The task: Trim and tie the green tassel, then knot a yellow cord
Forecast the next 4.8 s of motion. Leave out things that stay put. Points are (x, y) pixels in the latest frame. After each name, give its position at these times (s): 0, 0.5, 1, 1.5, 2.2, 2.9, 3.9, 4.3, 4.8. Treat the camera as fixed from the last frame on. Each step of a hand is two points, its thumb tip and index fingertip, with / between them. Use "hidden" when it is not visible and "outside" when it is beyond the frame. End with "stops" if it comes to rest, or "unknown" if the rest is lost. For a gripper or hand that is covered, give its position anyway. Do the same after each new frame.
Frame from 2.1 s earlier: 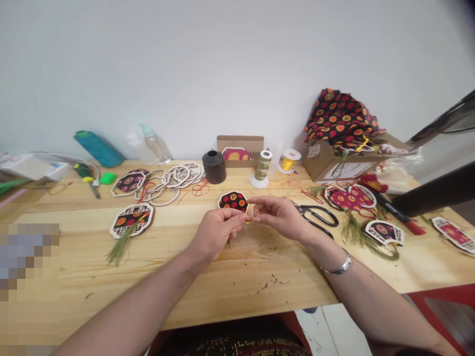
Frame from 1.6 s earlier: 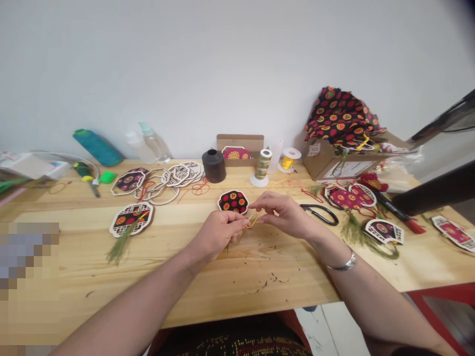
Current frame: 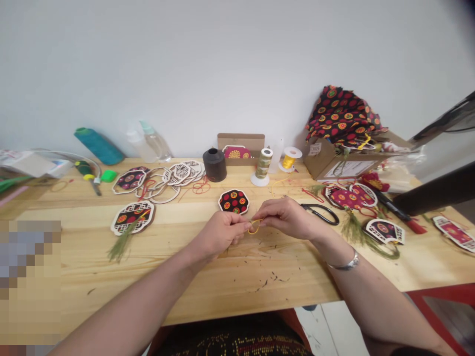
black scissors: (319, 213) (319, 213) (319, 213) (319, 213) (319, 213) (306, 212) (292, 247) stops
right hand: (259, 223)/(248, 223) (258, 221)/(253, 225) (257, 221)/(258, 226) (257, 220)/(254, 227) (258, 213)/(254, 218) (316, 221)/(315, 219) (291, 235)/(282, 261) (291, 237)/(281, 259) (290, 240)/(280, 258)

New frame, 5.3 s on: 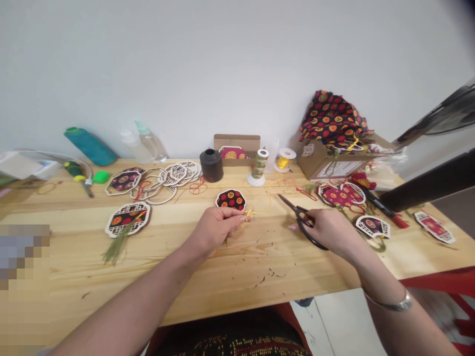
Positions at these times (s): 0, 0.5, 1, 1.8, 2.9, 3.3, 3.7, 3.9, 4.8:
black scissors: (304, 220) (319, 212) stops
right hand: (291, 222)/(308, 229) (299, 193)/(300, 198) (245, 218)/(239, 214) (253, 206)/(252, 212) (251, 210)/(251, 217) (249, 208)/(249, 216) (250, 212)/(247, 218) (251, 214)/(248, 222) (252, 210)/(249, 218)

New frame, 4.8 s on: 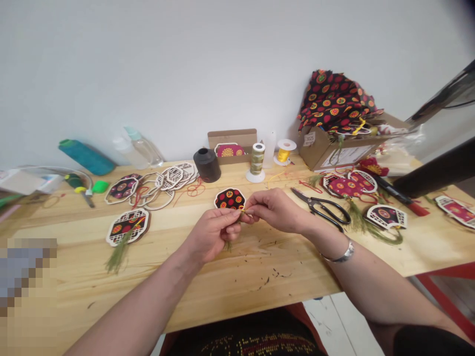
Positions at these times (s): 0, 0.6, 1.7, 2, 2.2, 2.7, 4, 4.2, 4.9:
green tassel: (229, 245) (228, 244) (227, 233) (227, 234) (227, 234) (228, 233) hidden hidden hidden
left hand: (244, 213)/(248, 218) (244, 214)/(245, 220) (238, 205)/(239, 213) (238, 206)/(240, 213) (237, 205)/(240, 213) (240, 207)/(241, 217) (240, 210)/(242, 218) (241, 211)/(243, 218) (237, 208)/(241, 214)

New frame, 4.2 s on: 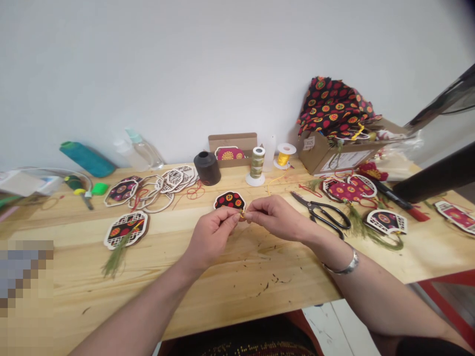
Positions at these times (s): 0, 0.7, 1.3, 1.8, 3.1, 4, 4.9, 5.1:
yellow cord: (242, 214) (239, 211) (237, 210) (239, 210) (242, 213) (247, 226) (241, 221) (241, 220)
left hand: (240, 215)/(243, 222) (237, 212)/(241, 217) (236, 210)/(239, 216) (237, 211)/(239, 220) (239, 214)/(239, 226) (245, 228)/(249, 234) (241, 227)/(242, 233) (241, 226)/(242, 234)
right hand: (246, 214)/(250, 225) (245, 212)/(246, 217) (246, 213)/(242, 215) (249, 209)/(244, 217) (245, 215)/(239, 217) (244, 210)/(242, 216) (247, 236)/(241, 236) (244, 231)/(243, 234)

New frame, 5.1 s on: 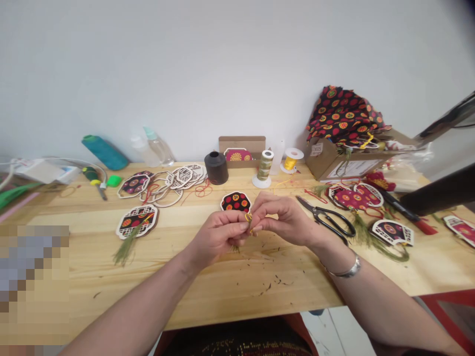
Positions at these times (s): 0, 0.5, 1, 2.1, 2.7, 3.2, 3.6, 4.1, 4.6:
yellow cord: (249, 219) (249, 218) (252, 224) (248, 209) (248, 210) (249, 210) (250, 210) (246, 205) (245, 207)
green tassel: (237, 249) hidden hidden (232, 242) (231, 244) (231, 246) (230, 245) (229, 241) (228, 242)
left hand: (250, 224)/(250, 232) (250, 225)/(255, 233) (253, 232)/(260, 241) (246, 215)/(249, 224) (249, 210)/(248, 221) (249, 211)/(248, 211) (250, 212)/(252, 220) (245, 209)/(245, 214) (245, 207)/(246, 214)
right hand: (253, 229)/(251, 232) (247, 216)/(252, 221) (251, 225)/(249, 219) (248, 206)/(254, 213) (247, 209)/(252, 216) (248, 207)/(254, 214) (247, 207)/(253, 214) (253, 198)/(251, 206) (246, 209)/(250, 211)

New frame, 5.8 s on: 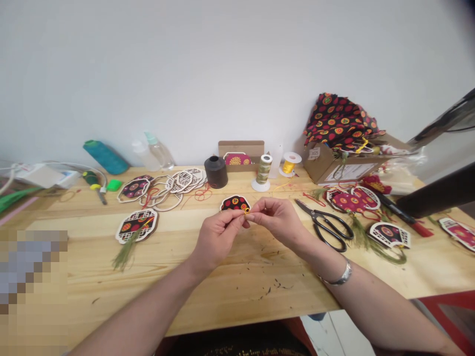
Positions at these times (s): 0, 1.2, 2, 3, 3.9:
right hand: (245, 216)/(252, 216) (248, 215)/(245, 205) (249, 214)/(249, 215) (249, 215)/(248, 212) (248, 216)/(247, 217)

